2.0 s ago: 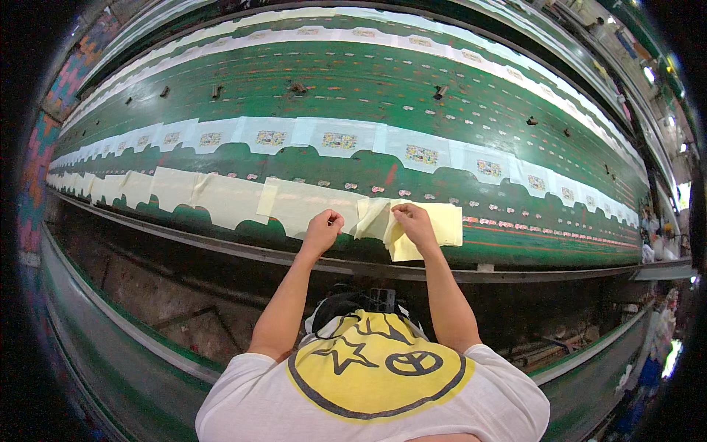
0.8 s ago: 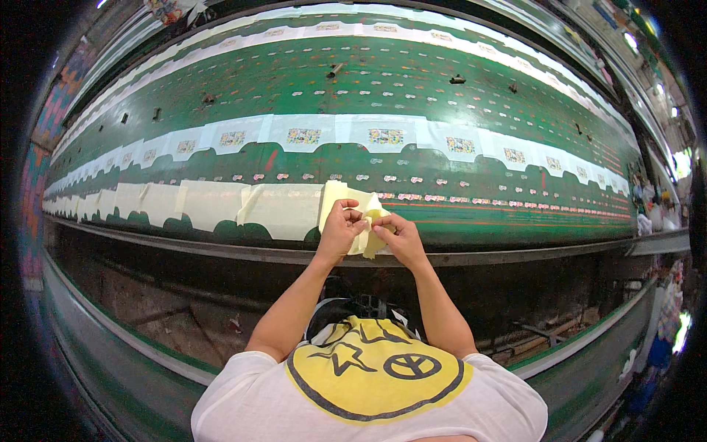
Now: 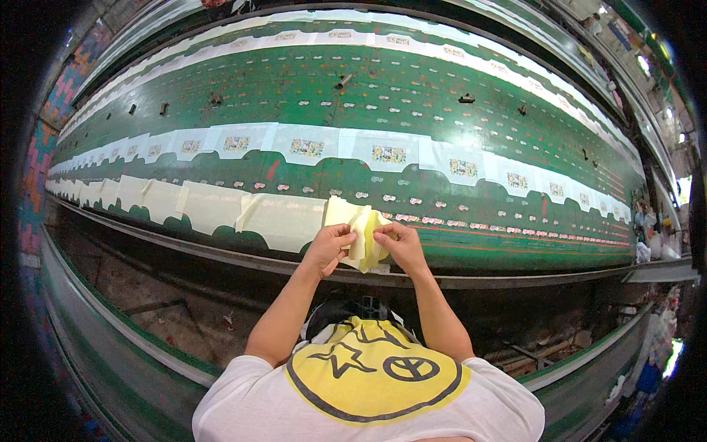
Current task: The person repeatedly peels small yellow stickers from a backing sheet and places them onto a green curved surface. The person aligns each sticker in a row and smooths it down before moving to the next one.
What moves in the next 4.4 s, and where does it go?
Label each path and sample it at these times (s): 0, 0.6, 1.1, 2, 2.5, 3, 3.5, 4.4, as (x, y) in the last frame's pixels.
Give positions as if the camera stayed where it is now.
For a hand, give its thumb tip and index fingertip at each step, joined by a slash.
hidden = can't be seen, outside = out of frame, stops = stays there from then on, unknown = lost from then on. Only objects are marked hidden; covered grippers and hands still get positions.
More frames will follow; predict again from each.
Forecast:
stack of pale yellow fabric pieces: (358, 232) (348, 230) (431, 221) (448, 230) (440, 226) (457, 233) (515, 238) (480, 240)
pale yellow fabric piece: hidden hidden (287, 206) (343, 223) (351, 223) (372, 229) (387, 235) (387, 235)
left hand: (355, 233)/(359, 232) (353, 231)/(353, 226) (244, 187)/(248, 180) (394, 228)/(388, 225) (407, 230)/(402, 227) (416, 229)/(410, 227) (423, 242)/(422, 243) (475, 245)/(469, 240)
right hand: (376, 236)/(376, 234) (354, 236)/(355, 232) (478, 220)/(467, 205) (482, 239)/(473, 224) (467, 231)/(457, 216) (498, 238)/(487, 226) (524, 230)/(518, 226) (480, 241)/(478, 231)

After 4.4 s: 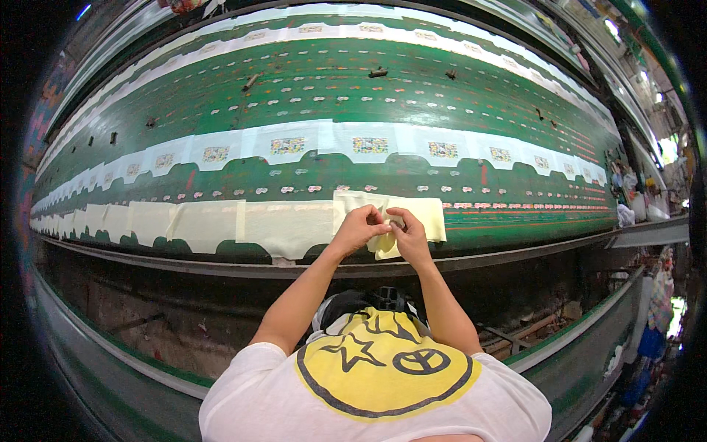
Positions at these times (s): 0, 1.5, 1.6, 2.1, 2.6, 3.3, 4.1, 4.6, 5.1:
stack of pale yellow fabric pieces: (392, 221) (519, 217) (518, 217) (522, 216) (543, 217) (545, 209) (531, 211) (537, 210) (566, 215)
pale yellow fabric piece: hidden (427, 214) (440, 217) (445, 201) (460, 207) (468, 210) stops
pale yellow fabric piece: hidden hidden hidden hidden hidden hidden hidden (541, 213) (582, 209)
left hand: (386, 227)/(379, 222) (432, 200)/(437, 187) (450, 198)/(456, 183) (482, 210)/(485, 196) (498, 212)/(495, 200) (503, 213)/(499, 212) (494, 215)/(486, 208) (515, 212)/(512, 207) (570, 224)/(568, 223)
right hand: (392, 222)/(389, 211) (545, 213)/(547, 202) (544, 212)/(547, 202) (549, 214)/(552, 207) (565, 212)/(567, 206) (527, 202)/(524, 193) (510, 209)/(506, 198) (550, 207)/(549, 198) (577, 222)/(573, 210)

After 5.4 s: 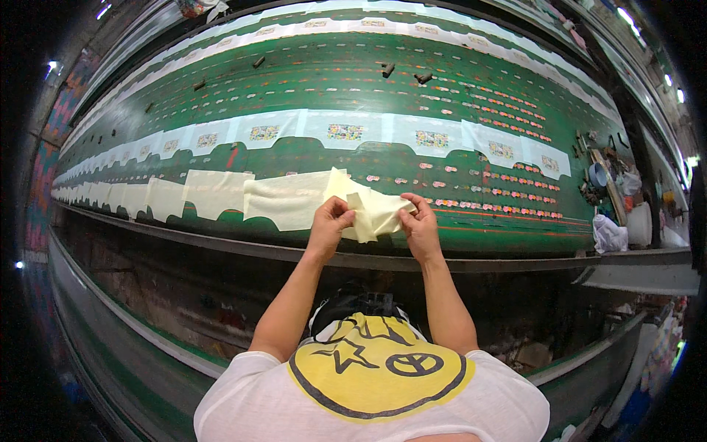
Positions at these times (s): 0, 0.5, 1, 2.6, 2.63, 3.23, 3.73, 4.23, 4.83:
stack of pale yellow fabric pieces: (373, 210) (407, 210) (407, 212) (496, 205) (483, 206) (462, 206) stops
pale yellow fabric piece: hidden (287, 194) (292, 193) (383, 209) (381, 211) (375, 209) stops
left hand: (354, 212)/(350, 210) (266, 169)/(259, 154) (289, 174)/(288, 158) (415, 230)/(412, 224) (412, 230)/(409, 224) (428, 225)/(426, 220) (432, 229)/(431, 225) (424, 226)/(422, 221) (431, 229)/(428, 226)
right hand: (401, 211)/(404, 196) (455, 196)/(458, 189) (456, 199)/(454, 195) (474, 192)/(472, 187) (456, 196)/(455, 190) (471, 214)/(469, 207) (479, 199)/(479, 196) (477, 181)/(472, 174) (493, 192)/(495, 188)

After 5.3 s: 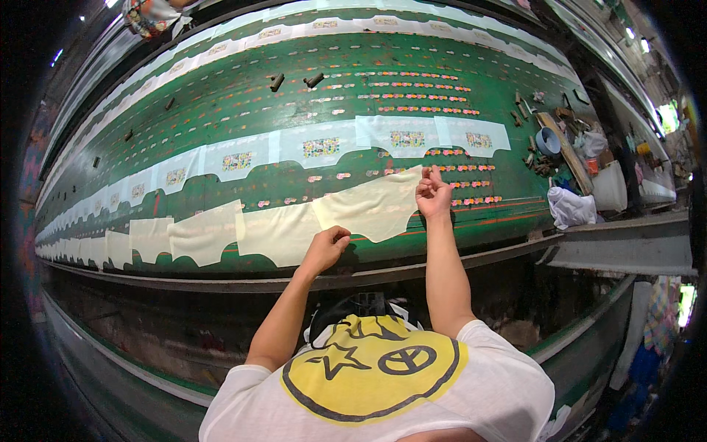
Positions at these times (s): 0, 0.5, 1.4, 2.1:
stack of pale yellow fabric pieces: (373, 208) (368, 207) (385, 210) (388, 210)
left hand: (348, 239)/(348, 235) (366, 235)/(365, 248) (351, 244)/(350, 249) (353, 236)/(352, 238)
right hand: (434, 173)/(434, 166) (418, 190)/(424, 192) (439, 200)/(438, 195) (431, 227)/(435, 223)

